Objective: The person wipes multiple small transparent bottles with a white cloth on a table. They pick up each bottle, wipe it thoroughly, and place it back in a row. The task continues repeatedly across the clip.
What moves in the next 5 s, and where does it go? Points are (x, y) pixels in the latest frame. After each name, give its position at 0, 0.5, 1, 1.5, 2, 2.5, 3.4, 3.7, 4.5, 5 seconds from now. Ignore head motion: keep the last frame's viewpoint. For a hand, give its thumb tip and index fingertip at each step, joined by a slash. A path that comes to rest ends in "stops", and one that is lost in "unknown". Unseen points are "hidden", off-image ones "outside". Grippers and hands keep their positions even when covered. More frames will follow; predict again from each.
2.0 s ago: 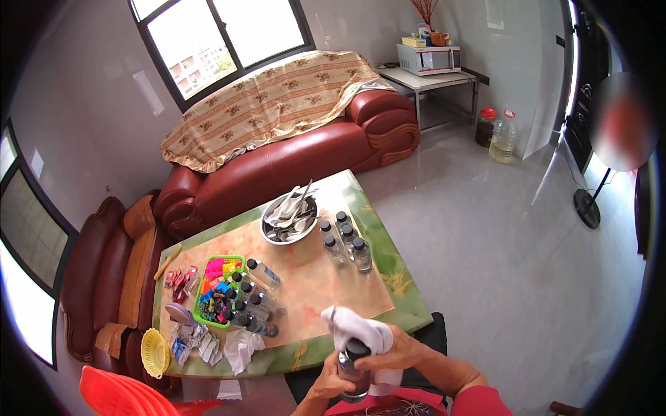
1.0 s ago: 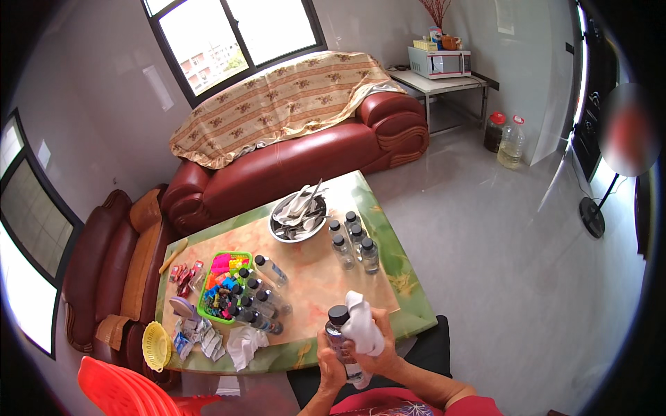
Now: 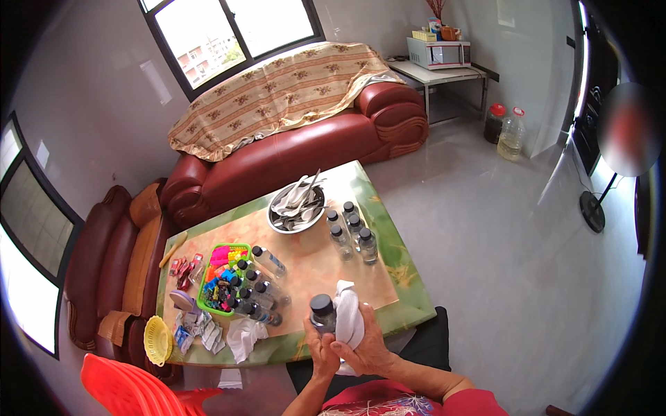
white cloth: (349, 317) (351, 358) (353, 338) (359, 315) (346, 310) (348, 357) (360, 324) (359, 303) (342, 319) (345, 360)
clear bottle with black cap: (326, 320) (322, 323) (310, 315) (349, 338) (315, 312) (298, 317) (345, 346) (343, 322) (316, 325) (317, 319)
left hand: (331, 331)/(319, 311) (315, 337)/(323, 310) (336, 327)/(307, 311) (355, 348)/(343, 321) (324, 328)/(311, 306) (295, 337)/(302, 300) (339, 355)/(342, 333) (358, 340)/(330, 320) (336, 337)/(314, 315) (335, 328)/(300, 311)
right hand: (332, 343)/(351, 302) (358, 314)/(339, 313) (348, 333)/(347, 323) (349, 296)/(334, 307) (335, 332)/(347, 300) (348, 326)/(332, 326) (340, 343)/(327, 315) (339, 319)/(341, 300) (327, 338)/(330, 304) (348, 316)/(332, 321)

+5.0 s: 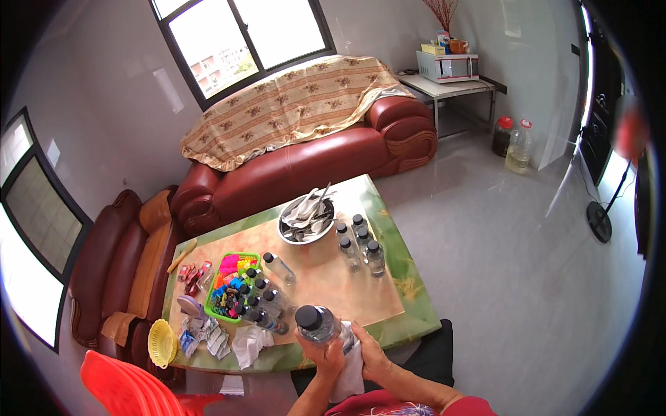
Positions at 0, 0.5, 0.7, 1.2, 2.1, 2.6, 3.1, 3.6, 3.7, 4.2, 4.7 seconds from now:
white cloth: (349, 369) (356, 327) (352, 321) (352, 338) (359, 334) (361, 336) (367, 335) (378, 374) (388, 369) (414, 317) (416, 317)
clear bottle with black cap: (323, 328) (329, 330) (338, 346) (321, 336) (323, 328) (334, 326) (352, 344) (367, 328) (367, 322) (370, 283) (376, 275)
left hand: (339, 337)/(306, 320) (335, 345)/(319, 323) (349, 359)/(333, 330) (332, 353)/(319, 327) (305, 337)/(318, 317) (353, 337)/(329, 318) (369, 359)/(340, 331) (371, 335)/(351, 311) (371, 331)/(355, 308) (371, 295)/(360, 277) (380, 287)/(365, 268)
right hand: (353, 327)/(337, 331) (350, 348)/(356, 324) (341, 333)/(341, 313) (347, 331)/(342, 326) (348, 354)/(355, 328) (346, 358)/(362, 323) (365, 330)/(356, 321) (383, 340)/(374, 346) (391, 338)/(384, 344) (404, 324)/(411, 319) (403, 329)/(411, 323)

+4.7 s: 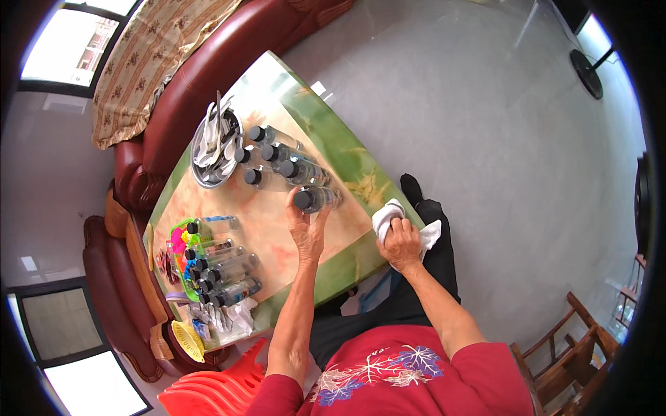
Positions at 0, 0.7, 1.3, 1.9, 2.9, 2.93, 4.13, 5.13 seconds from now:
white cloth: (395, 220) (398, 220) (398, 217) (297, 305) (293, 323) (299, 328) (292, 359) (295, 381)
clear bottle with black cap: (236, 292) (236, 292) (250, 300) (283, 315) (247, 328) (245, 328) (313, 363) (321, 368)
left hand: (330, 209)/(300, 189) (262, 291)/(244, 304) (259, 294)/(244, 300) (292, 321)/(282, 304) (230, 352)/(240, 308) (227, 354)/(238, 309) (286, 362)/(296, 304) (347, 381)/(332, 339)
right hand: (384, 239)/(392, 231) (387, 231)/(398, 224) (387, 230)/(398, 220) (298, 321)/(298, 300) (292, 347)/(291, 314) (294, 343)/(291, 314) (284, 368)/(267, 355) (290, 388)/(281, 381)

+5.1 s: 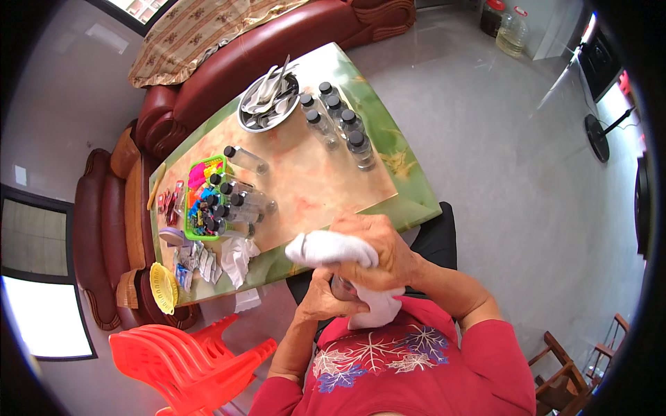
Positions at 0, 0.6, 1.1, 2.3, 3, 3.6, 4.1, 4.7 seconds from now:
white cloth: (341, 258) (322, 255) (292, 246) (321, 237) (288, 237) (333, 248) (321, 239) (333, 261)
clear bottle with black cap: (344, 286) (309, 239) (294, 241) (270, 237) (271, 249) (282, 244) (289, 250) (290, 260)
left hand: (365, 309)/(360, 258) (339, 260)/(323, 235) (293, 258)/(298, 232) (260, 253)/(270, 218) (257, 274)/(281, 232) (250, 268)/(275, 222) (253, 265)/(277, 224) (277, 269)/(274, 237)
right hand: (332, 268)/(324, 259) (330, 272)/(324, 248) (304, 273)/(293, 245) (321, 264)/(325, 227) (290, 267)/(293, 227) (337, 214)/(326, 210) (316, 263)/(322, 226) (319, 223)/(307, 230)

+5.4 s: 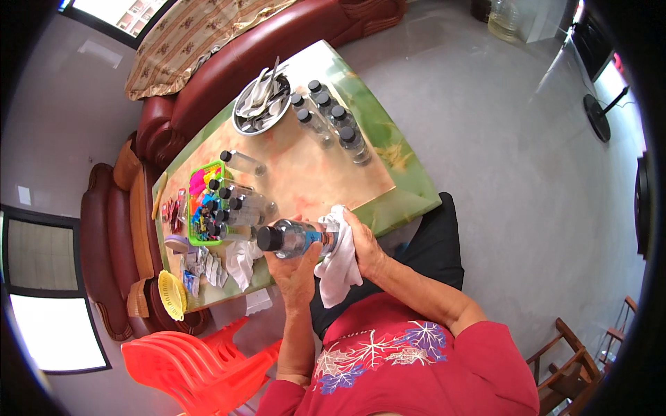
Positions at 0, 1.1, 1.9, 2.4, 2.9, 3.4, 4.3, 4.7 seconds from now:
white cloth: (338, 258) (395, 199) (392, 200) (394, 202) (394, 205) (392, 196) (323, 216) (321, 227)
clear bottle with black cap: (297, 239) (330, 169) (322, 150) (330, 151) stops
clear bottle with black cap and blue label: (242, 162) (242, 162) (242, 162) (242, 162) (242, 168) (304, 204) (320, 243) (300, 227)
left hand: (320, 245)/(280, 222) (339, 174)/(316, 166) (341, 161)/(317, 148) (289, 168)/(259, 172) (250, 162)/(228, 171) (313, 210)/(294, 201) (315, 248)/(311, 220) (293, 235)/(301, 216)
right hand: (351, 208)/(328, 219) (394, 208)/(393, 196) (393, 216)/(391, 199) (396, 219)/(394, 200) (396, 221)/(395, 202) (396, 212)/(393, 196) (326, 222)/(317, 211) (322, 250)/(323, 219)

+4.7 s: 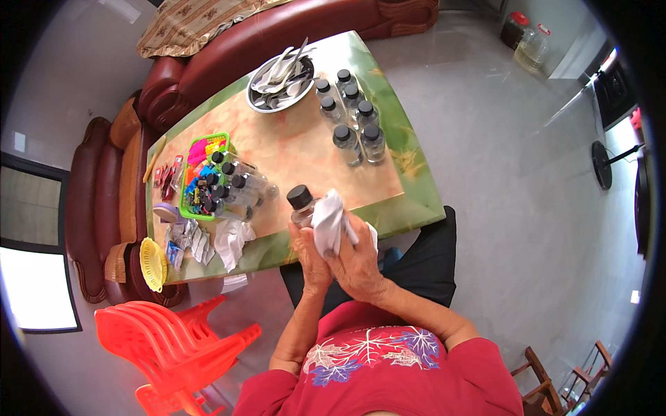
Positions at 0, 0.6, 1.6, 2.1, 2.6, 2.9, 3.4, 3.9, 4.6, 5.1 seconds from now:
white cloth: (333, 224) (337, 222) (342, 217) (372, 270) (385, 199) (341, 189) (342, 233) (338, 245) (333, 212) (328, 190)
clear bottle with black cap and blue label: (311, 220) (336, 248) (335, 245) (333, 261) (341, 246) (337, 240) (299, 218) (289, 215) (295, 224) (344, 249)
left hand: (303, 228)/(311, 208) (355, 266)/(329, 231) (358, 256)/(326, 228) (354, 274)/(337, 244) (341, 242)/(338, 220) (308, 226)/(330, 210) (265, 222)/(294, 204) (249, 221)/(281, 199) (262, 222)/(286, 200) (306, 230)/(334, 211)
right hand: (329, 248)/(337, 216) (336, 218)/(324, 212) (353, 237)/(357, 227) (359, 232)/(357, 249) (390, 191)/(378, 185) (340, 215)/(334, 199) (343, 249)/(340, 231) (352, 224)/(336, 215) (339, 237)/(337, 215) (333, 209)/(336, 194)

